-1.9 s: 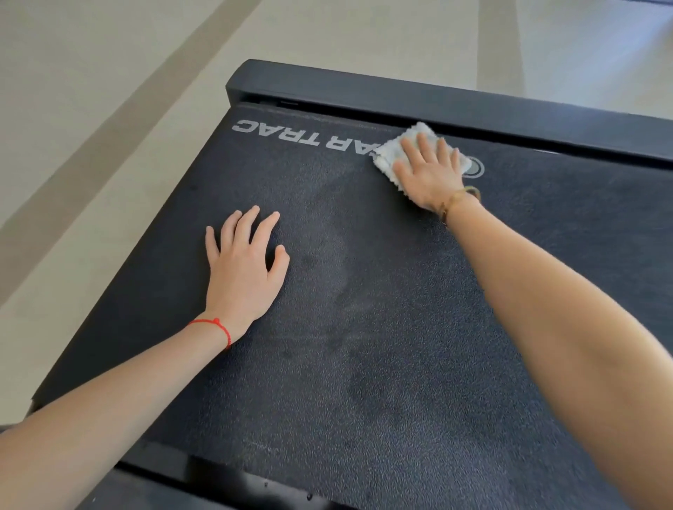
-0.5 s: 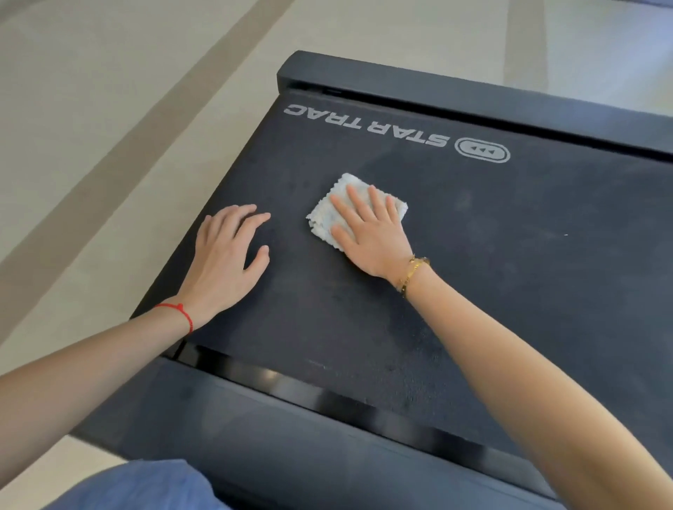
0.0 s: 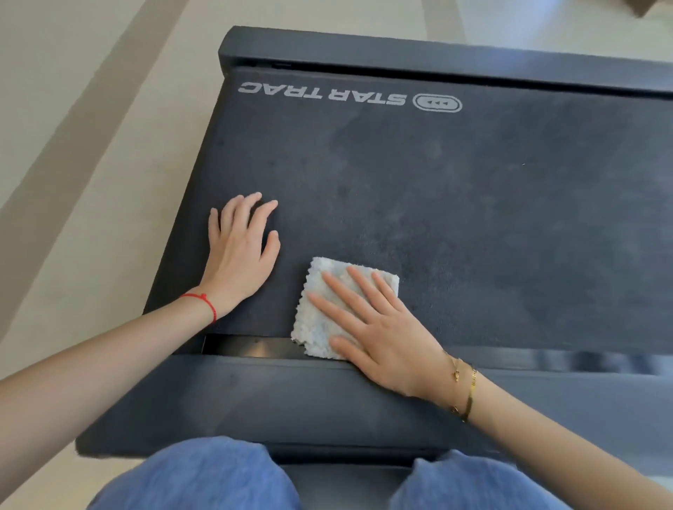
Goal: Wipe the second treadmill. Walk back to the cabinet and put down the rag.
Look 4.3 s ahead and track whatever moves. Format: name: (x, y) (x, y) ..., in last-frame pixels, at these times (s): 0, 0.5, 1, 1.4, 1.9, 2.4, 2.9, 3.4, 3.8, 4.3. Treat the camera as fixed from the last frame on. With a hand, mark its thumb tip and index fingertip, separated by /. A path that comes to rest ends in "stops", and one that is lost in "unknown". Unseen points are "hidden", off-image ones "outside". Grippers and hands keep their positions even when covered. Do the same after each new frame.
grey and white striped rag: (343, 307) (369, 288) (340, 216) (305, 240) (302, 245) (314, 248) (285, 256) (72, 165) hidden hidden
left hand: (270, 233)/(269, 205) (260, 237)/(260, 208) (248, 240)/(248, 210) (225, 246)/(223, 216) (232, 249)/(228, 219) (234, 246)/(232, 219) (199, 243)/(196, 213) outside unknown
right hand: (336, 334)/(320, 290) (355, 306)/(350, 262) (324, 226)/(321, 194) (292, 258)/(300, 207) (288, 264)/(301, 219) (307, 241)/(337, 208) (285, 246)/(307, 231) (69, 145)/(106, 121) unknown

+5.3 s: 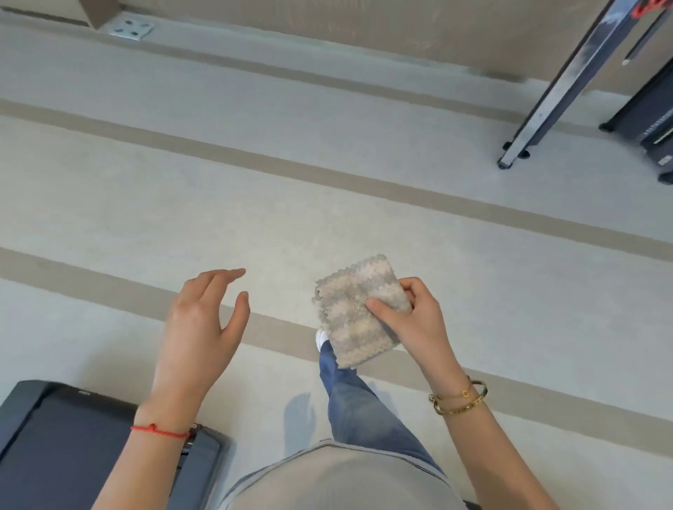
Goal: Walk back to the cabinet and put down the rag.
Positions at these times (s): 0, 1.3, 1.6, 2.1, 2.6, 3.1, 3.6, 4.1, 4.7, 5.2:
grey and white striped rag: (362, 310) (76, 26) (43, 0) outside outside outside outside outside outside outside
left hand: (239, 298)/(240, 276) outside outside outside outside outside outside outside outside outside
right hand: (367, 302)/(386, 292) (73, 15)/(88, 14) outside outside outside outside outside outside outside outside

